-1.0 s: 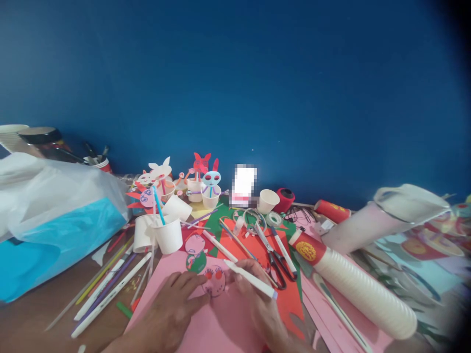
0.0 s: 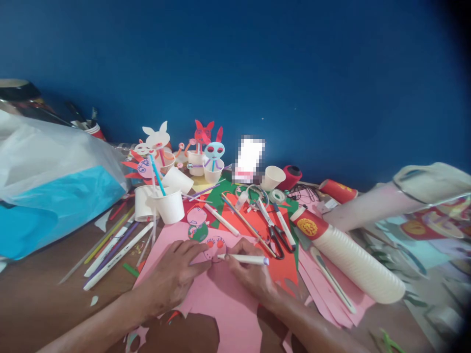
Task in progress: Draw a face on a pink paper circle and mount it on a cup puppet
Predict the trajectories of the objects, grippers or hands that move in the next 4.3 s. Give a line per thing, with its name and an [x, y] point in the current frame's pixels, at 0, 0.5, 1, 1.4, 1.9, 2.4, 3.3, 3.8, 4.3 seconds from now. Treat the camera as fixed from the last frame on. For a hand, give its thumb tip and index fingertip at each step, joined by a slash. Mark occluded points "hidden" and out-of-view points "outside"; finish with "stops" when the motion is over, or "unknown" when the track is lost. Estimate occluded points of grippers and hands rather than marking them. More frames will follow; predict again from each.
white marker with lavender end: [245, 259] [244, 254] [241, 255] [240, 256] [239, 257] [242, 253] [248, 259] [257, 263] [260, 282]
left hand: [190, 270]/[215, 265] [189, 270]/[213, 266] [191, 270]/[213, 265] [191, 270]/[213, 265] [190, 269]/[214, 265] [190, 270]/[214, 265] [186, 264]/[211, 262] [190, 259]/[206, 252] [186, 264]/[195, 262]
right hand: [227, 254]/[233, 262] [228, 250]/[231, 252] [224, 257]/[226, 259] [225, 256]/[224, 257] [224, 257]/[224, 258] [226, 254]/[227, 255] [232, 256]/[231, 257] [236, 258]/[235, 254] [245, 265]/[243, 268]

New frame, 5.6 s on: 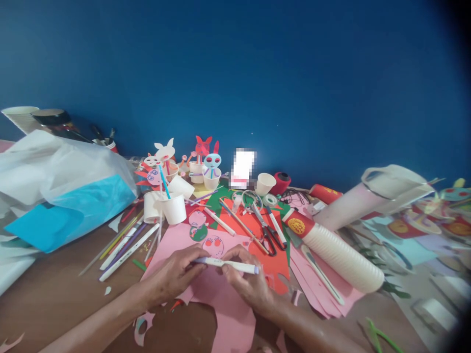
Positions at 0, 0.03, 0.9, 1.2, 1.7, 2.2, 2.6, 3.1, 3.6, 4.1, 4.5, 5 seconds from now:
white marker with lavender end: [230, 265] [230, 265] [196, 221] [200, 219] [196, 218] stops
white marker with dark blue end: [277, 227] [277, 227] [277, 227] [274, 219] [226, 255] [242, 267] [266, 235] [243, 238] [238, 246] [237, 250] [242, 254] [239, 253]
left hand: [203, 264]/[210, 264] [204, 264]/[210, 265] [190, 234]/[191, 232] [194, 229]/[196, 222] [216, 257]/[216, 244] [223, 275]/[216, 288] [207, 298]/[205, 304] [192, 264]/[208, 261] [190, 272]/[211, 259] [191, 272]/[210, 261] stops
right hand: [224, 265]/[222, 266] [224, 265]/[222, 266] [273, 219]/[271, 225] [279, 225]/[279, 226] [237, 255]/[228, 255] [216, 272]/[212, 276] [268, 231]/[255, 235] [232, 236]/[232, 239] [223, 246]/[226, 250] [222, 251]/[224, 252] [228, 249]/[228, 248] [225, 249]/[227, 250]

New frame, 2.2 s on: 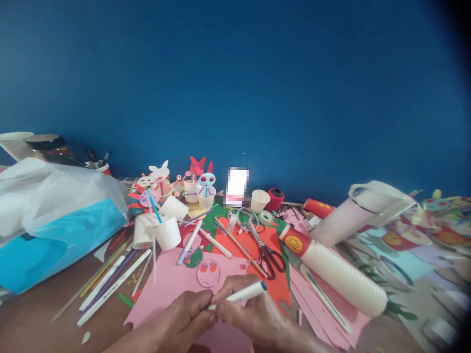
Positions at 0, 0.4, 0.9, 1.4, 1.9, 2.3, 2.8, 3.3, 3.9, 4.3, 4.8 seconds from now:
white marker with dark blue end: [239, 295] [262, 258] [239, 260] [235, 269] [234, 273] [240, 277] [236, 276] [235, 278] [234, 278] stops
left hand: [219, 306]/[212, 321] [202, 335]/[201, 342] [187, 294]/[203, 288] [183, 302]/[206, 285] [185, 303]/[206, 288] [184, 303]/[205, 292] [184, 303]/[207, 290] stops
right hand: [212, 303]/[208, 307] [264, 254]/[251, 258] [228, 259]/[228, 262] [220, 270]/[223, 274] [219, 275]/[221, 277] [225, 273]/[225, 272] [222, 273]/[224, 274] [219, 276]/[225, 283] [219, 279]/[223, 284] stops

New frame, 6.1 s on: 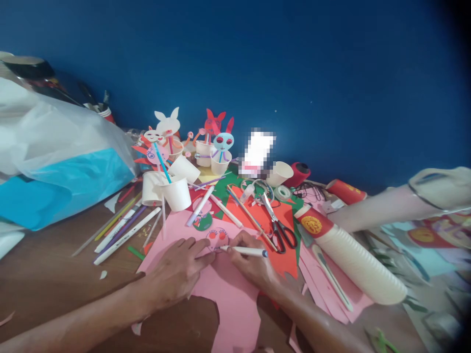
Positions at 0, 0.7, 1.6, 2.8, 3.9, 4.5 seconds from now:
white marker with dark blue end: [245, 251] [247, 250] [261, 249] [246, 248] [243, 257] [244, 257]
right hand: [231, 249]/[234, 253] [232, 247]/[237, 252] [246, 244]/[245, 244] [231, 244]/[235, 247] [227, 252]/[231, 256] [229, 251]/[232, 256]

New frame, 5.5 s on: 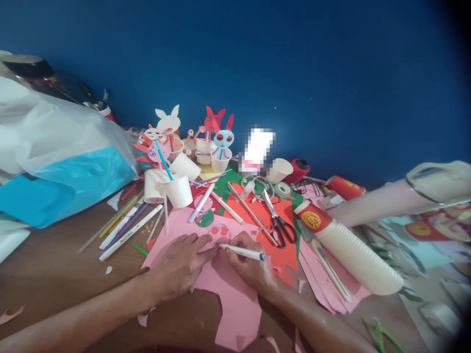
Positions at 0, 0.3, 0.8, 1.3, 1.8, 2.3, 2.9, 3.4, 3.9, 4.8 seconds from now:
white marker with dark blue end: [244, 252] [244, 252] [245, 251] [247, 250] [246, 252] [257, 240] [247, 250] [245, 253] [260, 235] [253, 241]
right hand: [229, 246]/[232, 252] [229, 247]/[233, 252] [230, 247]/[233, 251] [232, 246]/[236, 251] [231, 247]/[236, 252] [244, 234]/[244, 233] [232, 246]/[233, 251] [231, 247]/[233, 253] [249, 229]/[248, 228] [238, 236]/[240, 242]

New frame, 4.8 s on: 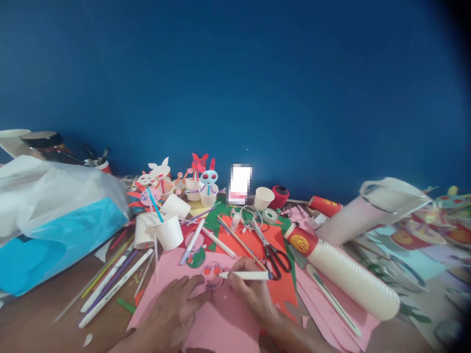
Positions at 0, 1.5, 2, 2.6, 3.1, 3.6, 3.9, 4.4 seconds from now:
white marker with dark blue end: [246, 276] [241, 285] [246, 278] [247, 269] [247, 270] [244, 278] [242, 276] [237, 284]
left hand: [190, 303]/[211, 291] [190, 302]/[211, 294] [192, 302]/[211, 294] [187, 305]/[211, 294] [204, 321]/[211, 292] [190, 302]/[212, 294] stops
right hand: [230, 271]/[233, 278] [225, 283]/[228, 290] [228, 275]/[233, 282] [232, 265]/[234, 266] [234, 266]/[235, 266] [227, 275]/[230, 278] [226, 279]/[229, 282] [222, 282]/[222, 286]

